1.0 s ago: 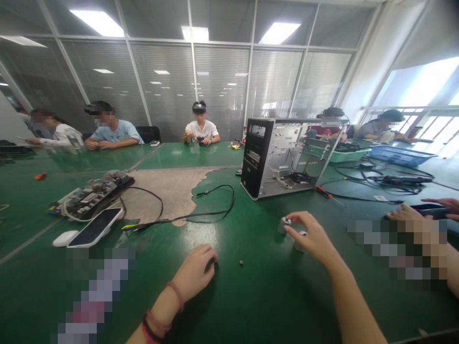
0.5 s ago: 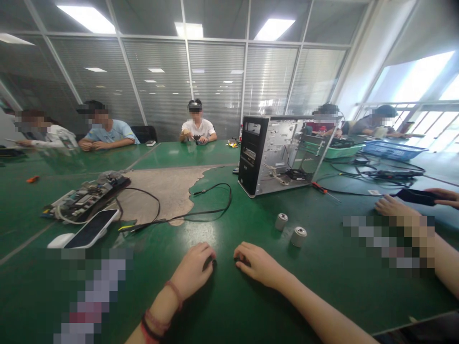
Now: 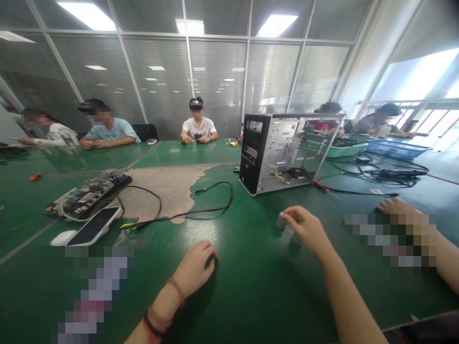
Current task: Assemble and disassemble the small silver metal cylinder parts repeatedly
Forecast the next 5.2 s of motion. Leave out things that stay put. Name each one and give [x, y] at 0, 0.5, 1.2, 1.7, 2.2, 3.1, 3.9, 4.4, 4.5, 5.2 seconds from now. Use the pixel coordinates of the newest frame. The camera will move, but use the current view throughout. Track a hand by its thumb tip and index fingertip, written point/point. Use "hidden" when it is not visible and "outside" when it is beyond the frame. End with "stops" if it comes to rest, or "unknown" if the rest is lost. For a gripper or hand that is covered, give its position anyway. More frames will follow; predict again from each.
silver metal cylinder: [281, 221] [281, 221] [281, 221] [279, 220] [240, 238] [230, 259] [228, 257] [228, 255] [228, 256] [226, 259]
small metal nut: [283, 214] [301, 226] hidden hidden [303, 228] stops
small metal nut: [284, 215] [284, 215] [284, 215] [264, 224] [240, 236] [230, 258] [228, 256] [228, 253] [228, 251] hidden
left hand: [211, 260]/[217, 261] [212, 260]/[218, 260] [212, 261]/[217, 261] [212, 261]/[218, 262] [212, 260]/[218, 261] [228, 267]/[230, 257] [226, 264]/[229, 252] [228, 266]/[229, 257] [229, 267]/[229, 259] [224, 252]/[227, 266]
right hand: [286, 219]/[284, 218] [303, 227]/[302, 228] [292, 219]/[293, 213] [279, 220]/[276, 215] [241, 244]/[237, 232] [229, 271]/[230, 255] [232, 270]/[227, 253] [233, 267]/[227, 252] [233, 265]/[227, 250] [229, 279]/[223, 246]

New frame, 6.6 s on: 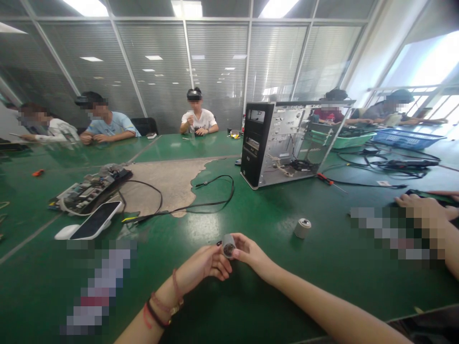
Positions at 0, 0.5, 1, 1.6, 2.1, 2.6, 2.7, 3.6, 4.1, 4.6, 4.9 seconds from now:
silver metal cylinder: [229, 247] [227, 250] [225, 255] [224, 250] [225, 254] [221, 251] [223, 251] [229, 256] [227, 258] [226, 254] [226, 253]
small metal nut: hidden hidden hidden [224, 249] [225, 253] [222, 250] [224, 250] [230, 256] [230, 256] [229, 251] [239, 237]
left hand: [224, 243]/[230, 259] [227, 247]/[232, 256] [232, 260]/[228, 247] [226, 257]/[229, 244] [226, 259]/[230, 246] [226, 256]/[227, 245] [228, 257]/[228, 247] [230, 266]/[235, 258] [228, 265]/[233, 259] [227, 263]/[234, 253] [228, 266]/[234, 251]
right hand: [232, 255]/[228, 241] [228, 272]/[227, 238] [231, 277]/[224, 240] [234, 269]/[225, 240] [235, 265]/[226, 240] [237, 263]/[228, 238] [237, 264]/[227, 240] [234, 262]/[229, 250] [235, 259]/[230, 256] [235, 253]/[232, 251] [242, 241]/[240, 240]

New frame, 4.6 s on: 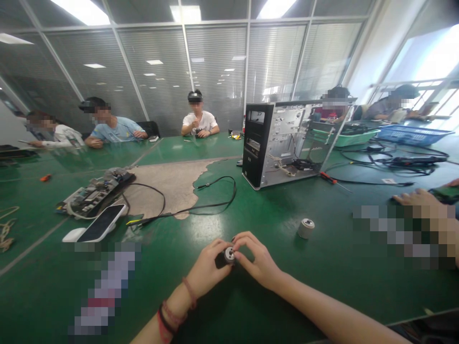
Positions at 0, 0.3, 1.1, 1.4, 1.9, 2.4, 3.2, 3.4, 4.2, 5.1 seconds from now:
silver metal cylinder: [229, 255] [229, 254] [230, 257] [230, 257] [231, 258] [297, 197] [300, 211] [301, 216] stops
small metal nut: [232, 252] [242, 238] [242, 247] [242, 247] [243, 247] [243, 247] [243, 247] [243, 247] [306, 205] [303, 210]
left hand: [231, 264]/[238, 254] [232, 267]/[238, 252] [214, 239]/[217, 238] [211, 244]/[217, 235] [210, 244]/[216, 236] [212, 246]/[218, 238] [211, 249]/[218, 241] stops
right hand: [238, 254]/[235, 252] [245, 242]/[243, 241] [244, 248]/[243, 245] [240, 249]/[237, 241] [229, 273]/[226, 254] [294, 199]/[296, 191] [284, 208]/[282, 202] [249, 245]/[245, 239] [310, 205]/[309, 205] [306, 211]/[306, 210]

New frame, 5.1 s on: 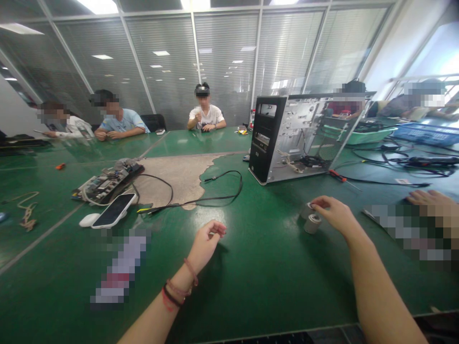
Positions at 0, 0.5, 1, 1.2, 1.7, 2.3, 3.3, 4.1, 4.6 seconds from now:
silver metal cylinder: [312, 224] [311, 224] [301, 219] [282, 220] [238, 240] [239, 240] [239, 242] [232, 234] [227, 230]
small metal nut: [315, 218] [309, 216] [303, 215] [283, 215] [238, 238] [239, 239] [239, 241] hidden hidden
left hand: [218, 238]/[226, 232] [216, 237]/[224, 231] [218, 239]/[226, 232] [218, 240]/[226, 233] [227, 243]/[233, 235] [236, 248]/[241, 239] [236, 249]/[240, 239] [231, 232]/[225, 218] [223, 226]/[222, 220]
right hand: [313, 206]/[312, 206] [311, 216]/[312, 214] [299, 225]/[297, 218] [282, 227]/[281, 221] [238, 252]/[234, 241] [239, 252]/[237, 240] [243, 250]/[238, 239] [247, 245]/[240, 233] [248, 244]/[240, 232]

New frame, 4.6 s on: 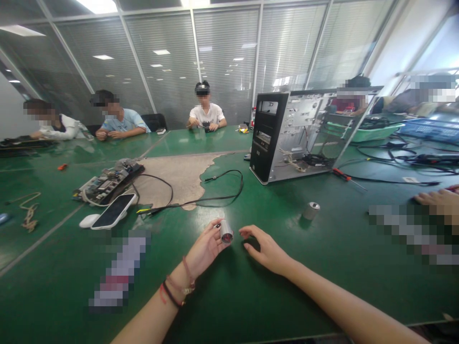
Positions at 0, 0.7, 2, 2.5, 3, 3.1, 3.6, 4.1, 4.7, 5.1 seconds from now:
silver metal cylinder: [226, 232] [224, 230] [233, 238] [236, 242] [238, 246] [237, 245] stops
small metal nut: hidden hidden [232, 232] [237, 241] [240, 246] [239, 245] [237, 245] [238, 242] [244, 244] [245, 245]
left hand: [223, 228]/[222, 221] [218, 227]/[221, 225] [235, 245]/[232, 223] [234, 248]/[239, 237] [237, 250]/[242, 241] [236, 250]/[242, 241] [234, 251]/[239, 242] [236, 251]/[239, 241] [235, 252]/[235, 241] [232, 250]/[231, 238]
right hand: [248, 247]/[240, 234] [249, 243]/[241, 231] [250, 242]/[241, 234] [247, 245]/[243, 236] [244, 250]/[241, 242] [244, 250]/[241, 243] [241, 248]/[238, 244] [242, 243]/[239, 241] [248, 246]/[246, 246] [249, 250]/[243, 244]

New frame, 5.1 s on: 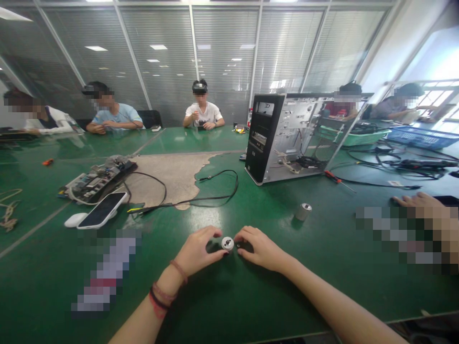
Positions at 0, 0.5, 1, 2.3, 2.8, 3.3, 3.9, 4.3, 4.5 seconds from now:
silver metal cylinder: [227, 245] [227, 246] [227, 245] [308, 212] [309, 224] [310, 224] [310, 224] [310, 224] hidden
small metal nut: [238, 246] hidden hidden [238, 246] [238, 246] [238, 246] [238, 248] [250, 229] hidden
left hand: [225, 251]/[224, 239] [205, 231]/[209, 231] [207, 233]/[211, 232] [213, 240]/[219, 242] stops
right hand: [242, 251]/[236, 245] [238, 256]/[228, 234] [231, 256]/[225, 239] [303, 214]/[308, 207] [307, 225]/[310, 218] [310, 217]/[319, 206] [240, 252]/[236, 246] [253, 231]/[250, 231] [286, 208]/[285, 206]

